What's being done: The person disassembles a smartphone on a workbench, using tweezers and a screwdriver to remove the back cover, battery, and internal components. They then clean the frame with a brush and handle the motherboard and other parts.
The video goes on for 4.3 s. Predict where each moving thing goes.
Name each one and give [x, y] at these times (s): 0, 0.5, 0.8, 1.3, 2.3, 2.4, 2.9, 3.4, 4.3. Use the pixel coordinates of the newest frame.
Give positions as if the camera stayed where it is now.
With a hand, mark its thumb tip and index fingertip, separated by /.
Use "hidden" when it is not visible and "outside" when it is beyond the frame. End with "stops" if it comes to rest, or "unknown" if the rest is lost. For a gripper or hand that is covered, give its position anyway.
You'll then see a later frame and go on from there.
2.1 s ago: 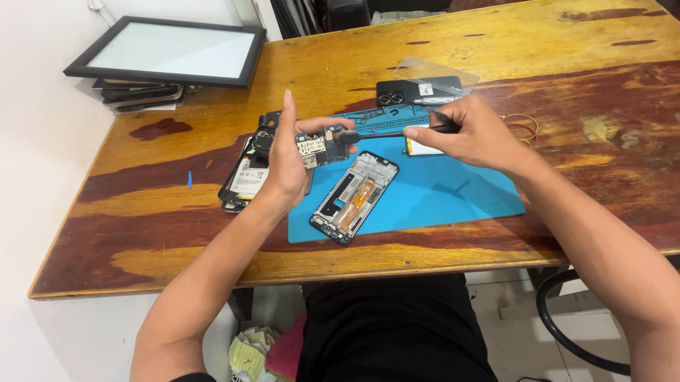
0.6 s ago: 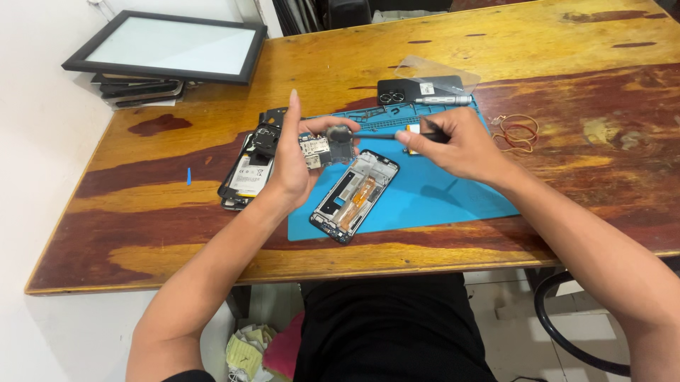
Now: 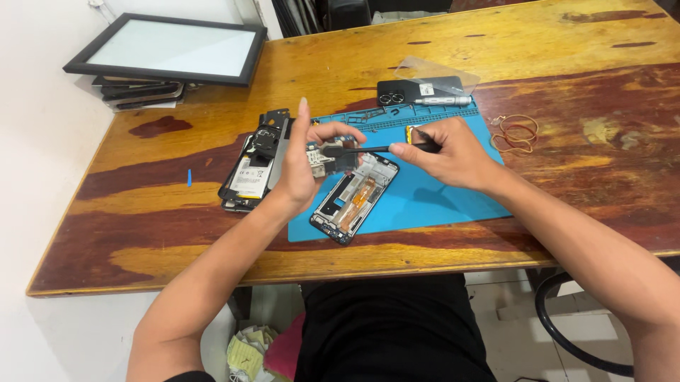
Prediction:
smartphone motherboard: [329, 156] [329, 156] [333, 158] [322, 140] [334, 119] [333, 119] [324, 114] [332, 115] [330, 93]
black cleaning brush: [385, 150] [384, 168] [387, 160] [398, 136] [398, 122] [395, 123] [401, 110] [393, 126] [398, 121]
left hand: [299, 103]/[362, 141] [293, 103]/[357, 141] [300, 104]/[361, 141] [309, 101]/[327, 133] [344, 126]/[347, 119] [343, 126]/[347, 119] [342, 123]/[341, 120] [355, 132]/[351, 124] [330, 109]/[345, 108]
right hand: [394, 149]/[434, 165] [390, 173]/[432, 179] [390, 169]/[429, 178] [411, 137]/[449, 152] [406, 123]/[442, 145] [404, 123]/[437, 146] [413, 113]/[447, 142] [403, 127]/[439, 150] [410, 121]/[447, 152]

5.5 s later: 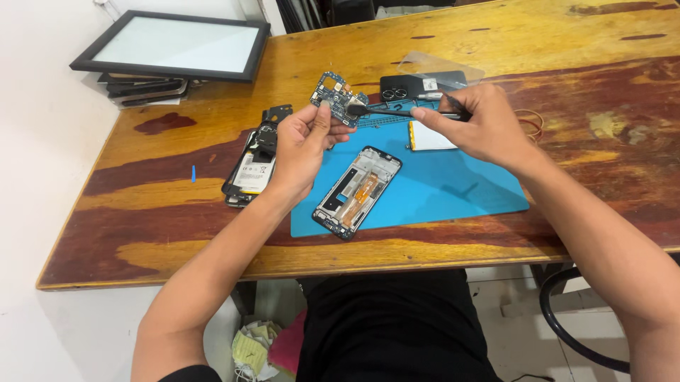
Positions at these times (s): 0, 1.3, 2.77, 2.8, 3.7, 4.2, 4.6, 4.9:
smartphone motherboard: [338, 99] [325, 89] [334, 104] [334, 104] [346, 119] [339, 113] [341, 109] [355, 120]
black cleaning brush: [406, 112] [395, 121] [391, 124] [391, 124] [392, 111] [393, 112] [392, 120] [389, 122]
left hand: [328, 106]/[346, 118] [347, 116]/[339, 98] [339, 109]/[342, 80] [340, 108]/[341, 79] [353, 119]/[362, 102] [344, 113]/[353, 92] [356, 128]/[353, 94] [366, 140]/[367, 105]
right hand: [420, 112]/[460, 134] [407, 123]/[434, 142] [401, 126]/[422, 144] [401, 126]/[422, 144] [405, 115]/[435, 139] [404, 116]/[430, 142] [405, 123]/[423, 146] [400, 125]/[425, 154]

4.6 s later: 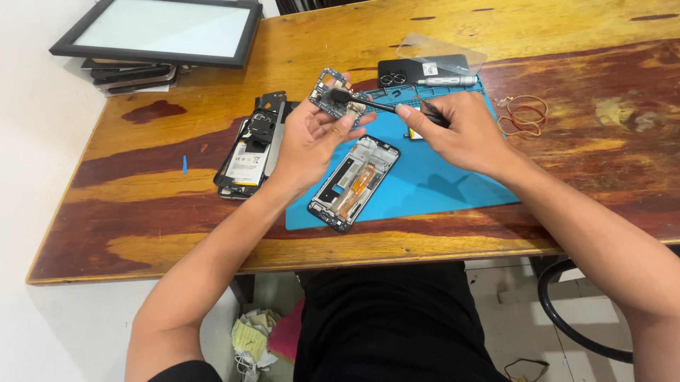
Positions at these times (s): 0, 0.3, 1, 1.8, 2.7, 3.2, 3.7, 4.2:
smartphone motherboard: [338, 98] [352, 109] [349, 106] [330, 85] [347, 98] [329, 88] [337, 91] [350, 103]
black cleaning brush: [390, 109] [387, 111] [380, 124] [390, 115] [387, 109] [400, 100] [386, 116] [390, 109]
left hand: [353, 117]/[350, 83] [363, 130]/[364, 94] [359, 127]/[358, 92] [347, 121]/[337, 75] [349, 113]/[357, 104] [290, 77]/[337, 76] [302, 81]/[349, 86] [317, 89]/[356, 88]
right hand: [403, 113]/[422, 136] [399, 115]/[423, 145] [392, 127]/[432, 154] [402, 118]/[421, 139] [403, 111]/[428, 141] [417, 101]/[450, 133] [399, 118]/[422, 143] [405, 108]/[432, 139]

